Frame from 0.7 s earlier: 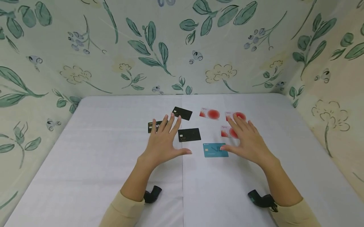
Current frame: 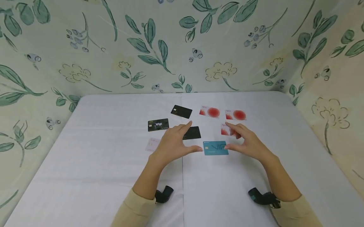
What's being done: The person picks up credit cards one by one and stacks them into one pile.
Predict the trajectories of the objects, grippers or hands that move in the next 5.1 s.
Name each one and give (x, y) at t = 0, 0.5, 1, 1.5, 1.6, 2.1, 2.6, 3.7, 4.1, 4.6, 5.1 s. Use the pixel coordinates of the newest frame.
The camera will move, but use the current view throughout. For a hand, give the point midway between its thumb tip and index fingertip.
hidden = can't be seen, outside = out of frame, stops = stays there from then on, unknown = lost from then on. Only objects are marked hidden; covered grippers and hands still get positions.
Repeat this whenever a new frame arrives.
blue VIP card: (216, 148) (216, 148) (216, 148) (216, 148) (216, 148) (216, 148) (216, 148) (216, 148) (214, 148) (212, 152) (207, 156)
left hand: (199, 135) (205, 131) (206, 134) (206, 141) (207, 141) (210, 148) (209, 148) (209, 148) (208, 149) (205, 154) (200, 158)
right hand: (229, 137) (229, 138) (232, 139) (230, 142) (229, 143) (227, 147) (228, 149) (227, 148) (224, 150) (222, 154) (218, 158)

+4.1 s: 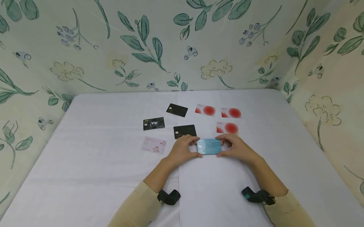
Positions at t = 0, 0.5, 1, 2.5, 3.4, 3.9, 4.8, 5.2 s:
blue VIP card: (209, 146) (207, 151) (202, 154) (184, 163) stops
left hand: (204, 148) (201, 153) (195, 157) (177, 165) (176, 165) (175, 161) (165, 148) (158, 144)
right hand: (219, 148) (217, 152) (214, 156) (195, 166) (194, 166) (195, 161) (188, 152) (182, 149)

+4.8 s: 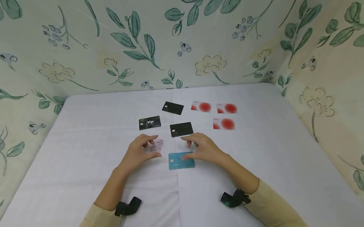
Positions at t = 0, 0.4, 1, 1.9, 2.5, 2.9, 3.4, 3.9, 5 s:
left hand: (162, 147) (154, 143) (144, 140) (144, 142) (144, 144) (144, 145) (144, 145) (144, 144) (146, 149)
right hand: (185, 150) (179, 148) (173, 144) (162, 146) (161, 148) (161, 148) (161, 146) (159, 145) (164, 147)

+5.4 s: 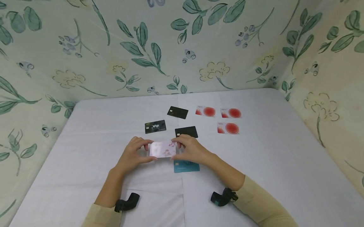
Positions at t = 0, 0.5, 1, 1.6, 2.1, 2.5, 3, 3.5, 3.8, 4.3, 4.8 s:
pale pink floral card: (163, 149) (170, 150) (176, 150) (184, 153) (187, 158) (187, 159) (186, 162) stops
left hand: (156, 153) (163, 153) (169, 154) (177, 157) (180, 161) (180, 163) (180, 165) stops
right hand: (174, 151) (180, 152) (187, 153) (197, 156) (200, 159) (199, 161) (198, 164) stops

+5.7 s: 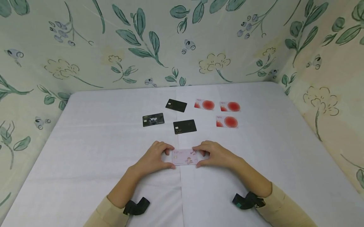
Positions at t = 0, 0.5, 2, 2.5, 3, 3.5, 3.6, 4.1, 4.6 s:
left hand: (177, 160) (176, 156) (175, 134) (178, 128) stops
right hand: (197, 159) (199, 155) (202, 131) (197, 125) stops

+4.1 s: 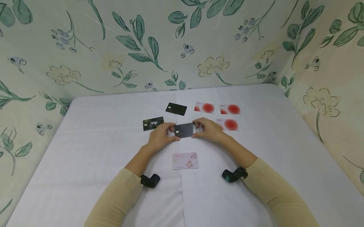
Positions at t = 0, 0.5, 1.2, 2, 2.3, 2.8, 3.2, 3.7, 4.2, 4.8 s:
black card with gold VIP lettering: (184, 131) (185, 129) (185, 130) (186, 136) (186, 137) (186, 143) (186, 148) (186, 153) (185, 156) (185, 160)
left hand: (180, 132) (180, 131) (180, 132) (180, 138) (180, 140) (179, 146) (179, 152) (179, 157) (178, 160) (179, 164)
right hand: (195, 130) (195, 129) (195, 132) (196, 138) (197, 140) (198, 146) (198, 151) (199, 156) (199, 159) (198, 162)

